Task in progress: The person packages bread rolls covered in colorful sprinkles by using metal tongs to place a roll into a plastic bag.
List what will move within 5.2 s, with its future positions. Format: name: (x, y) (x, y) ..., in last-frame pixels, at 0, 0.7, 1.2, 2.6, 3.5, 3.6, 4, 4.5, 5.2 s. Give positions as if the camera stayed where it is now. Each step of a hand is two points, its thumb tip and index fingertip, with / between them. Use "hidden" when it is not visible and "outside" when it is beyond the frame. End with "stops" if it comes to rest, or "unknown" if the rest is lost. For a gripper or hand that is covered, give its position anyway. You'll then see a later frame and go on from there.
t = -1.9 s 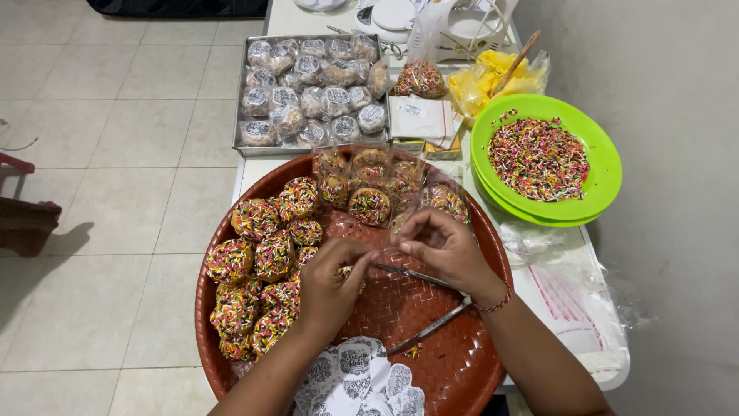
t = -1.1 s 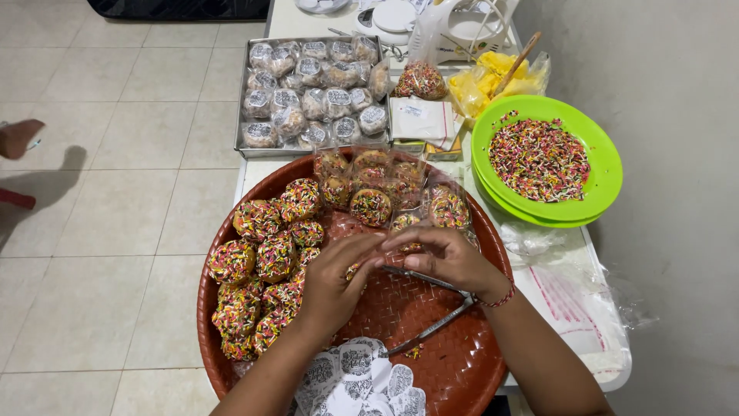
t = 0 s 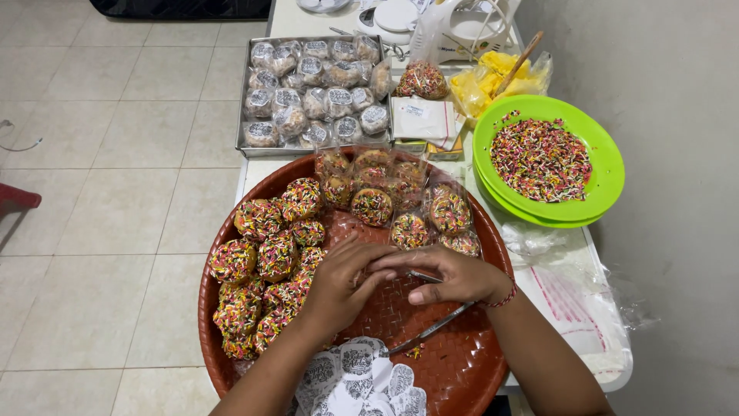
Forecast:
clear plastic bag: (383, 260) (383, 244) (388, 242) (368, 252) (377, 256) (379, 257) (390, 259) (390, 260) (347, 242)
left hand: (392, 272)/(395, 246) (357, 244)/(359, 218) (347, 238)/(351, 226) (360, 253)/(354, 208) (310, 233)/(345, 202) (312, 232)/(347, 200) (343, 241)/(352, 201) (369, 262)/(362, 207) (324, 231)/(317, 209)
right hand: (409, 300)/(374, 263) (405, 288)/(376, 234) (404, 283)/(374, 236) (372, 308)/(348, 259) (357, 303)/(342, 265) (360, 304)/(345, 266) (365, 301)/(354, 256) (365, 298)/(357, 259) (382, 290)/(367, 266)

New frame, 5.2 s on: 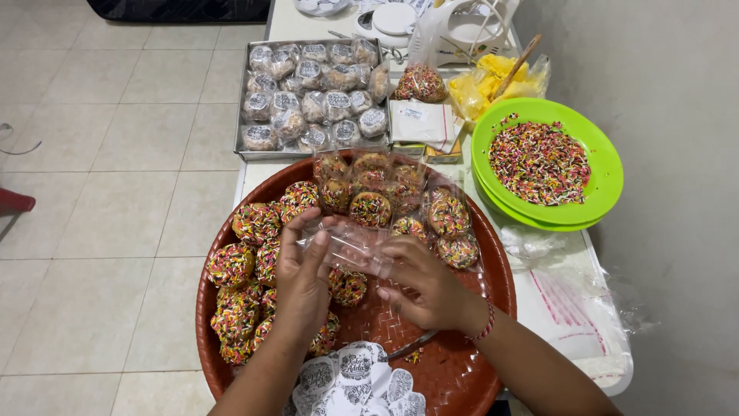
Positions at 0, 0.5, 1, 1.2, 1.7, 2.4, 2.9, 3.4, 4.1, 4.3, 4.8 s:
clear plastic bag: (346, 245) (325, 236) (318, 236) (319, 237) (308, 236) (293, 236) stops
metal tongs: (420, 337) (420, 337) (420, 337) (420, 337) (420, 337) (399, 321) (381, 299) (363, 291) (375, 286) (381, 289) (390, 296)
left hand: (323, 234)/(317, 212) (295, 229)/(286, 211) (290, 227)/(277, 210) (294, 228)/(280, 211) (282, 228)/(269, 210) (257, 228)/(249, 212) (247, 225)/(241, 209) (244, 224)/(240, 207) (249, 226)/(245, 208) stops
right hand: (382, 293)/(367, 269) (418, 229)/(409, 216) (400, 239)/(393, 229) (396, 237)/(389, 229) (433, 244)/(423, 232) (443, 337)/(421, 272) (424, 313)/(408, 254) (407, 307)/(394, 263) (415, 299)/(407, 262) (422, 301)/(413, 262) (430, 312)/(421, 266)

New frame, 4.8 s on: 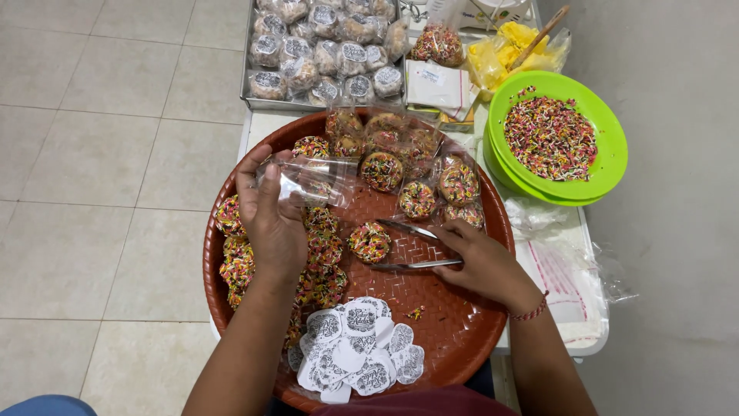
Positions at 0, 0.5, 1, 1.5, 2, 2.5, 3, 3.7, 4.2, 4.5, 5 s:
clear plastic bag: (308, 181) (316, 186) (349, 196) (354, 196) (366, 195) stops
metal tongs: (420, 247) (434, 240) (444, 240) (443, 232) (430, 210) (437, 206) stops
bread roll with colorful sprinkles: (369, 242) (382, 230) (391, 216) (389, 208) (376, 196) (385, 193) stops
left hand: (272, 168)/(263, 151) (284, 169)/(274, 152) (323, 181)/(312, 155) (330, 186)/(315, 155) (343, 189)/(323, 150) (356, 218)/(315, 145) (352, 191)/(346, 182) (369, 194)/(332, 167) (372, 192)/(323, 163) (370, 193)/(326, 164) (371, 199)/(330, 165)
right hand: (435, 272)/(429, 229) (445, 265)/(441, 223) (456, 268)/(456, 221) (455, 259)/(455, 212) (439, 235)/(438, 191) (444, 231)/(446, 189) stops

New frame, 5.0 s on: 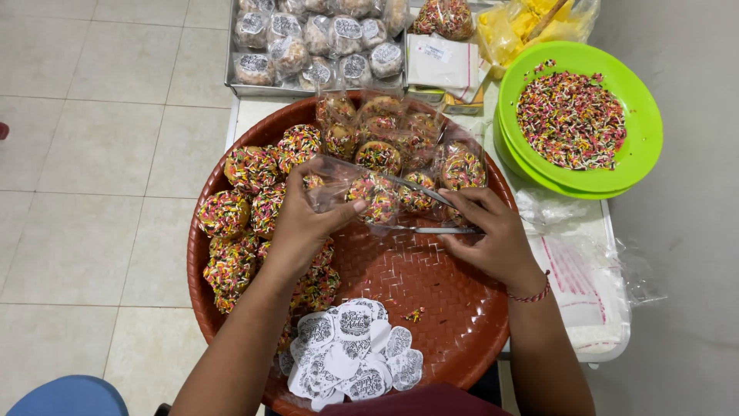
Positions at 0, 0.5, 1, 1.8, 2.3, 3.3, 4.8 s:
clear plastic bag: (360, 194) (336, 183) (348, 187) (352, 189) (357, 192) (365, 182) (378, 165)
metal tongs: (433, 213) (438, 204) (433, 217) (434, 217) (432, 220) (433, 213) (443, 201)
bread roll with colorful sprinkles: (372, 198) (349, 184) (359, 190) (362, 191) (366, 194) (373, 187) (387, 163)
left hand: (360, 203)/(318, 163) (335, 189)/(292, 158) (347, 194)/(309, 161) (347, 192)/(316, 161) (353, 196)/(320, 162) (341, 187)/(326, 167) (319, 177)/(321, 178)
right hand: (441, 233)/(442, 192) (450, 233)/(451, 192) (452, 238)/(442, 214) (456, 238)/(444, 216) (453, 240)/(441, 217) (453, 235)/(444, 210) (463, 225)/(453, 200)

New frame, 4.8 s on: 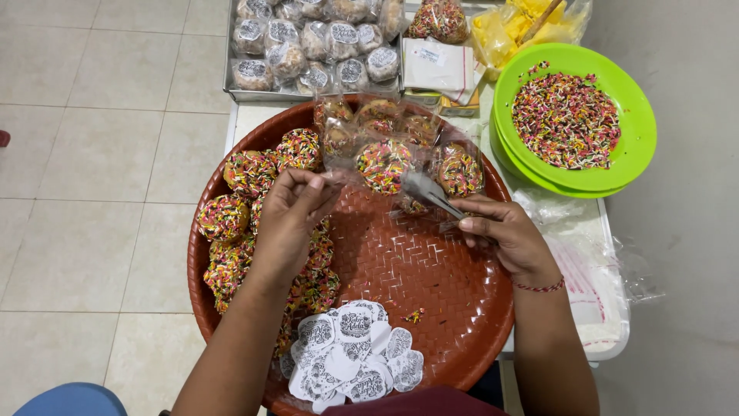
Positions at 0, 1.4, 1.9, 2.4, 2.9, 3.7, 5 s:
clear plastic bag: (376, 168) (374, 179) (377, 173) (378, 168) (373, 179) (366, 196) (359, 193)
metal tongs: (441, 202) (437, 211) (439, 206) (443, 203) (437, 211) (434, 222) (433, 218)
bread roll with colorful sprinkles: (385, 165) (378, 181) (382, 173) (387, 168) (379, 181) (372, 198) (359, 193)
left hand: (318, 181)/(320, 181) (328, 183)/(326, 176) (327, 182)/(334, 167) (326, 185)/(329, 170) (320, 181)/(323, 172) (355, 197)/(349, 182) (350, 194)/(340, 189)
right hand: (461, 226)/(451, 201) (457, 233)/(448, 206) (462, 230)/(452, 205) (465, 227)/(454, 201) (459, 233)/(450, 207) (456, 239)/(445, 213) (454, 239)/(443, 215)

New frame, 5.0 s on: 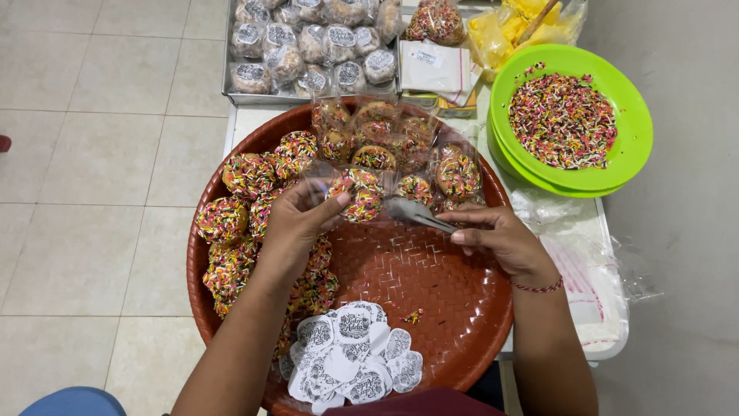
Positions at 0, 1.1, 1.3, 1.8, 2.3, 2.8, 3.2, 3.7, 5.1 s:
clear plastic bag: (357, 194) (363, 204) (363, 207) (363, 212) (331, 178) (301, 163) (323, 167) (337, 172) (345, 154)
metal tongs: (431, 218) (424, 225) (424, 225) (425, 230) (434, 211) (413, 243) (417, 259) (425, 274) (419, 282)
bread roll with colorful sprinkles: (357, 194) (353, 202) (353, 204) (351, 210) (318, 185) (298, 172) (326, 178) (335, 183) (345, 162)
left hand: (349, 195)/(338, 190) (364, 207)/(352, 187) (368, 209)/(356, 182) (377, 223)/(355, 189) (329, 183)/(319, 161) (293, 174)/(279, 157) (317, 190)/(308, 173) (328, 196)/(316, 175) (276, 181)/(259, 164)
right hand: (452, 239)/(441, 216) (448, 242)/(439, 218) (448, 242)/(439, 218) (445, 245)/(436, 220) (457, 236)/(446, 209) (430, 254)/(420, 228) (433, 270)/(416, 235) (441, 291)/(424, 245) (341, 183)/(354, 153)

